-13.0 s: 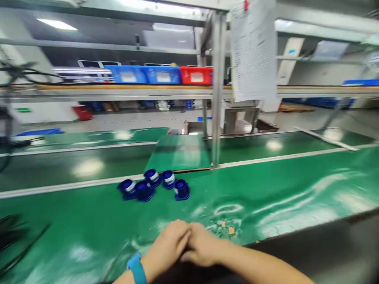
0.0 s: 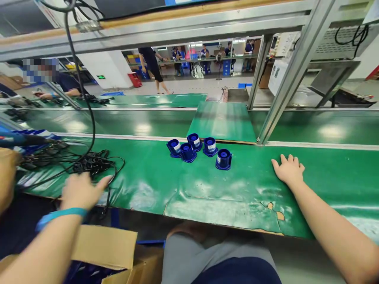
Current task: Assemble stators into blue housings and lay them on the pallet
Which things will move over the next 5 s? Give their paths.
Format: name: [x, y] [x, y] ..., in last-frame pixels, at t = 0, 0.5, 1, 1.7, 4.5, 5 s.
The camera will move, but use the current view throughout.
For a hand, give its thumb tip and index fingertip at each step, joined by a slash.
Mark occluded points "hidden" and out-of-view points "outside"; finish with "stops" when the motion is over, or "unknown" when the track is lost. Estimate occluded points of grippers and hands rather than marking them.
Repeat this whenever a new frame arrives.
left hand: [112, 170]/[98, 170] [153, 170]/[140, 165] [152, 170]/[141, 166] [198, 144]/[193, 141] unknown
right hand: [274, 159]/[282, 156] [276, 160]/[283, 157] [274, 160]/[281, 157] [232, 148]/[238, 144] [192, 187]/[195, 172] [204, 183]/[203, 172]

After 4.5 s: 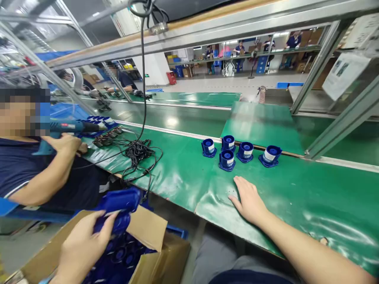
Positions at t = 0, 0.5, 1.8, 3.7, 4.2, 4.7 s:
blue housing with white label: hidden hidden [205, 163] [206, 180] [208, 176] [210, 175]
right hand: [230, 195]/[233, 179] [244, 193]/[242, 181] [242, 194]/[241, 181] unknown

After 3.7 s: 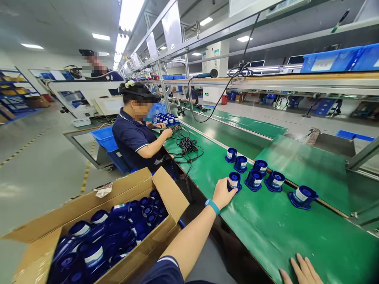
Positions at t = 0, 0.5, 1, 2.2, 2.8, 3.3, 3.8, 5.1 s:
blue housing with white label: [234, 181] [236, 181] [237, 181] [234, 181] [236, 185] [240, 188] [239, 182] [234, 182]
left hand: [235, 190]/[232, 180] [239, 189]/[234, 184] [240, 188]/[236, 180] [236, 189]/[232, 180] [241, 193]/[236, 186] [241, 194]/[237, 186] [241, 191]/[237, 182] [235, 192]/[232, 180]

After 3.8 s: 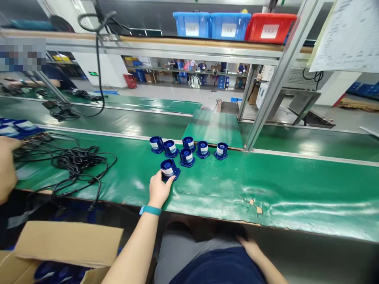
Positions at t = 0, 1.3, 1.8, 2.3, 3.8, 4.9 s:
blue housing with white label: [169, 169] [165, 171] [164, 172] [165, 172] [167, 171] [209, 165]
left hand: [173, 176]/[166, 170] [167, 181]/[158, 171] [167, 181]/[160, 173] [167, 180]/[160, 172] [167, 178]/[160, 172] [210, 175]/[206, 167]

